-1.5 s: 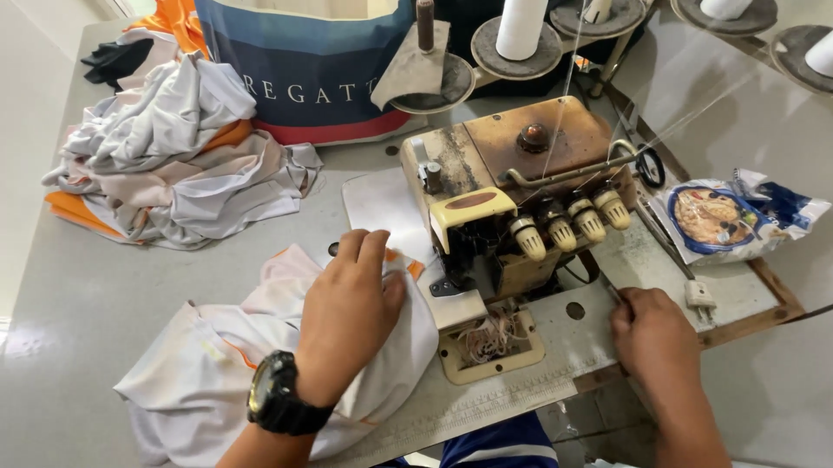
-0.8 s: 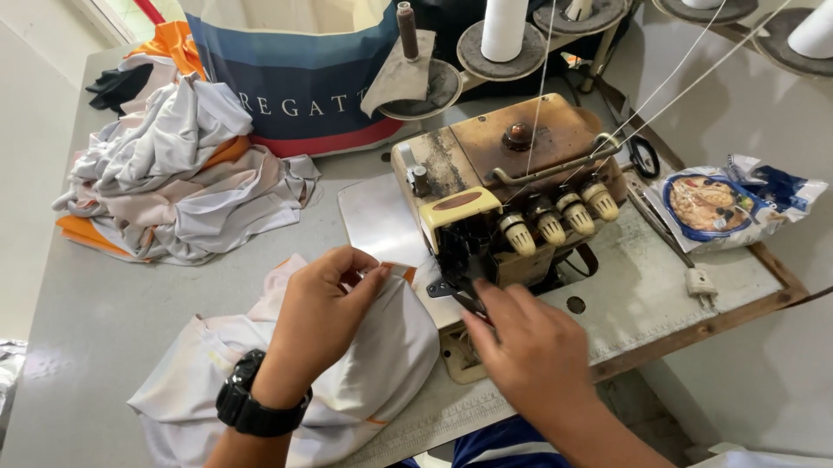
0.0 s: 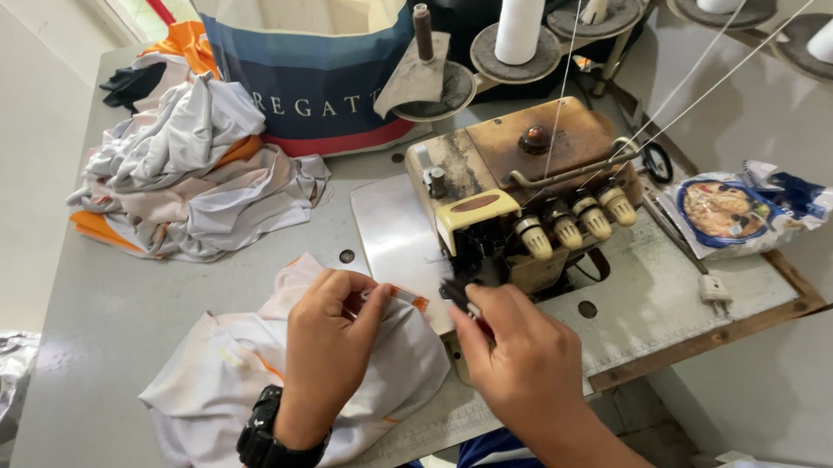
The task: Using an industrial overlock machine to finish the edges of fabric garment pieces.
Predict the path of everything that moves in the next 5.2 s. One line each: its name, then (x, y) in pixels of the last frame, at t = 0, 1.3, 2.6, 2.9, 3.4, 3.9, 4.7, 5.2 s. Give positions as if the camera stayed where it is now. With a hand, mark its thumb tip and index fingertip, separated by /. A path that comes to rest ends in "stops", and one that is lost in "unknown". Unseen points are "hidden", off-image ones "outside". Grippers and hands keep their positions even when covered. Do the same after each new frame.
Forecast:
red-handled thread snips: (463, 302) (482, 338) (638, 306) stops
white garment with orange collar: (293, 371) (282, 370) (214, 416) (179, 422) (280, 438) outside (330, 398) (356, 373)
left hand: (386, 288)/(380, 300) (368, 315)/(357, 311) outside (214, 395)/(226, 386) (369, 416)/(359, 408) (311, 464)/(289, 460) (430, 345)/(428, 311) (481, 323)/(482, 296)
right hand: (454, 311)/(467, 296) (473, 356)/(485, 320) (294, 404)/(322, 413) (295, 391)/(300, 400) (411, 387)/(416, 376) outside/(679, 437) (483, 319)/(495, 321) (492, 318)/(498, 299)

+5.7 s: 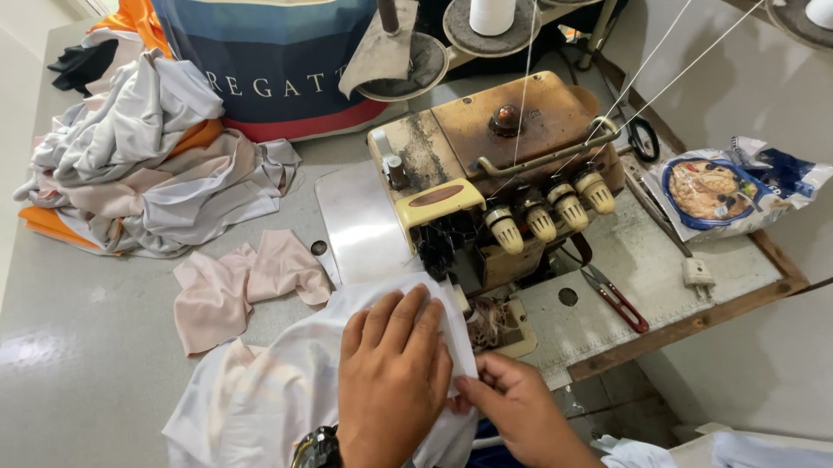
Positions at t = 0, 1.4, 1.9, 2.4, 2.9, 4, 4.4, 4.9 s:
white garment with orange collar: (312, 383) (323, 366) (319, 339) (322, 340) (318, 334) (325, 320) (324, 311) (327, 321)
left hand: (440, 337)/(437, 306) (253, 307)/(239, 322) (443, 366)/(436, 328) (447, 362)/(439, 334) (458, 361)/(453, 324) (440, 345)/(435, 316) (422, 368)/(427, 327) (397, 343)/(401, 339)
right hand: (458, 381)/(457, 389) (447, 376)/(439, 363) (467, 359)/(453, 375) (467, 375)/(461, 376) (465, 377)/(459, 382) (459, 364)/(456, 362) (444, 348)/(457, 336) (421, 357)/(426, 359)

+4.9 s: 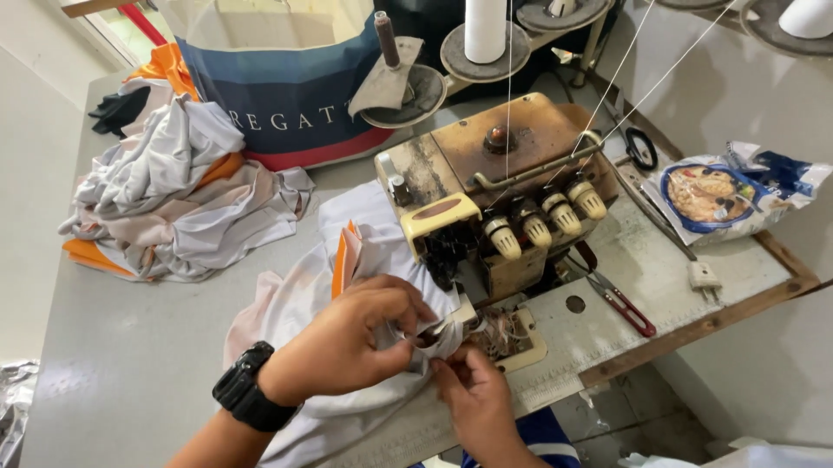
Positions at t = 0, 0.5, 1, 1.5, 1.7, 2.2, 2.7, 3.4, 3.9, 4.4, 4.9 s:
white garment with orange collar: (345, 325) (375, 346) (387, 342) (398, 337) (401, 338) (388, 315) (382, 313) (402, 338) (349, 331) (345, 323) (359, 309)
left hand: (410, 340)/(414, 335) (411, 347)/(405, 332) (387, 327)/(390, 306) (424, 326)/(407, 321) (421, 326)/(407, 318) (454, 347)/(447, 321) (428, 307)/(423, 276) (409, 423)/(391, 402) (427, 348)/(427, 323) (404, 266)/(405, 241) (332, 210)/(304, 198)
right hand: (435, 359)/(440, 362) (443, 403)/(442, 393) (451, 375)/(444, 385) (473, 370)/(481, 372) (461, 350)/(457, 338) (480, 366)/(473, 371) (469, 337)/(461, 339) (457, 407)/(453, 407) (491, 417)/(484, 418) (473, 370)/(470, 371) (458, 335)/(452, 340)

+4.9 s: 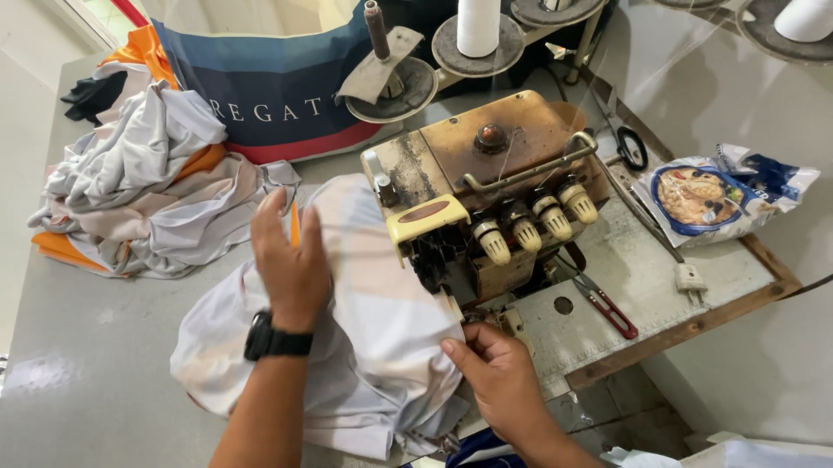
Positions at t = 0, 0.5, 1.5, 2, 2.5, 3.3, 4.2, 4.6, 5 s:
white garment with orange collar: (345, 319) (318, 355) (325, 298) (343, 324) (310, 348) (322, 345) (329, 369) stops
left hand: (318, 215)/(289, 201) (187, 351)/(136, 327) (387, 256)/(387, 243) (270, 392)/(258, 381) (372, 411)/(381, 396) (376, 426)/(367, 420) (348, 401)/(307, 401) (337, 418)/(354, 391) (323, 408)/(302, 426)
right hand: (447, 345)/(441, 350) (435, 413)/(421, 399) (446, 348)/(438, 350) (454, 375)/(466, 348) (417, 389)/(410, 393) (468, 385)/(451, 373) (429, 410)/(419, 406) (413, 388)/(409, 383) (448, 387)/(444, 391)

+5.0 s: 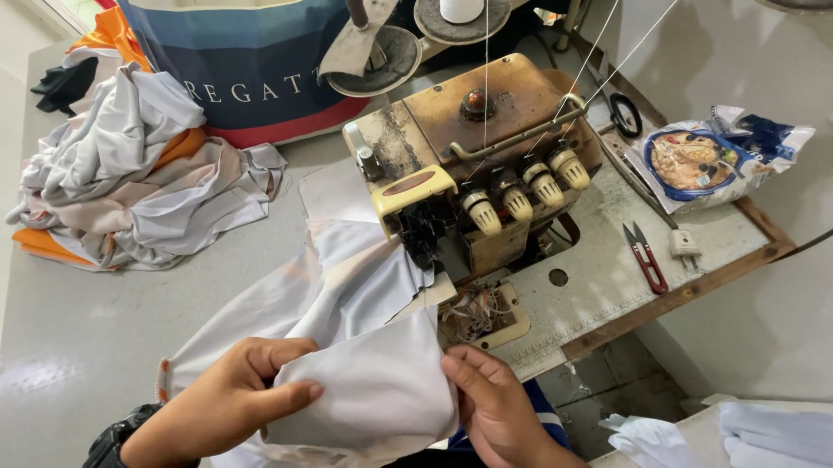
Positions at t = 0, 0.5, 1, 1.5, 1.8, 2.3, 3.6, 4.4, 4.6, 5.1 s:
white garment with orange collar: (332, 351) (330, 348) (336, 344) (341, 340) (349, 329) (333, 340) (377, 299) (328, 299) (328, 280) (330, 264)
left hand: (323, 386)/(303, 405) (281, 378)/(296, 369) (292, 356)/(315, 341) (278, 348)/(302, 332) (283, 280)/(284, 260) (218, 351)/(212, 341) (340, 164)/(336, 153) (398, 312)/(394, 287) (409, 294)/(406, 268) (368, 205)/(372, 192)
right hand: (448, 361)/(444, 365) (451, 372)/(445, 363) (466, 343)/(462, 345) (465, 347)/(461, 345) (452, 325)/(446, 320) (445, 384)/(431, 373) (448, 335)/(446, 341) (469, 386)/(464, 393) (470, 370)/(464, 377) (445, 322)/(442, 329)

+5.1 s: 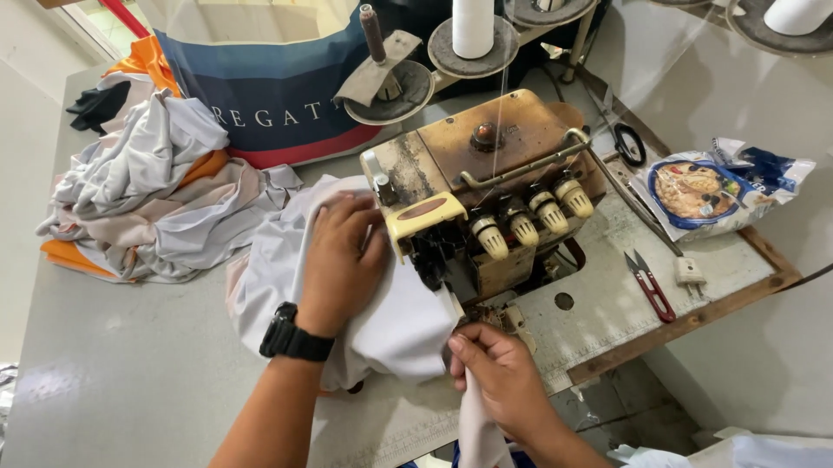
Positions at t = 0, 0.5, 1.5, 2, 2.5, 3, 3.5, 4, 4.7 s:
white garment with orange collar: (345, 286) (338, 280) (338, 280) (338, 280) (329, 264) (320, 262) (311, 259) (301, 263) (301, 263)
pink sleeve piece with orange trim: (482, 429) (465, 395) (420, 382) (424, 363) (400, 341) (393, 318) (385, 293) (368, 284) (368, 284)
pink sleeve piece with orange trim: hidden hidden hidden (483, 421) (477, 424) (475, 419) (470, 387) (459, 394) (424, 393)
left hand: (381, 229)/(384, 216) (229, 347)/(182, 317) (394, 401)/(395, 402) (372, 376)/(376, 316) (341, 326)/(351, 264) (425, 346)/(423, 313) (383, 254)/(375, 217) (454, 394)/(444, 364) (403, 394)/(396, 402)
right hand: (452, 345)/(449, 351) (475, 389)/(473, 387) (458, 376)/(458, 346) (476, 362)/(476, 371) (459, 348)/(457, 348) (464, 354)/(461, 360) (456, 340)/(450, 345) (480, 377)/(473, 385) (444, 377)/(435, 375)

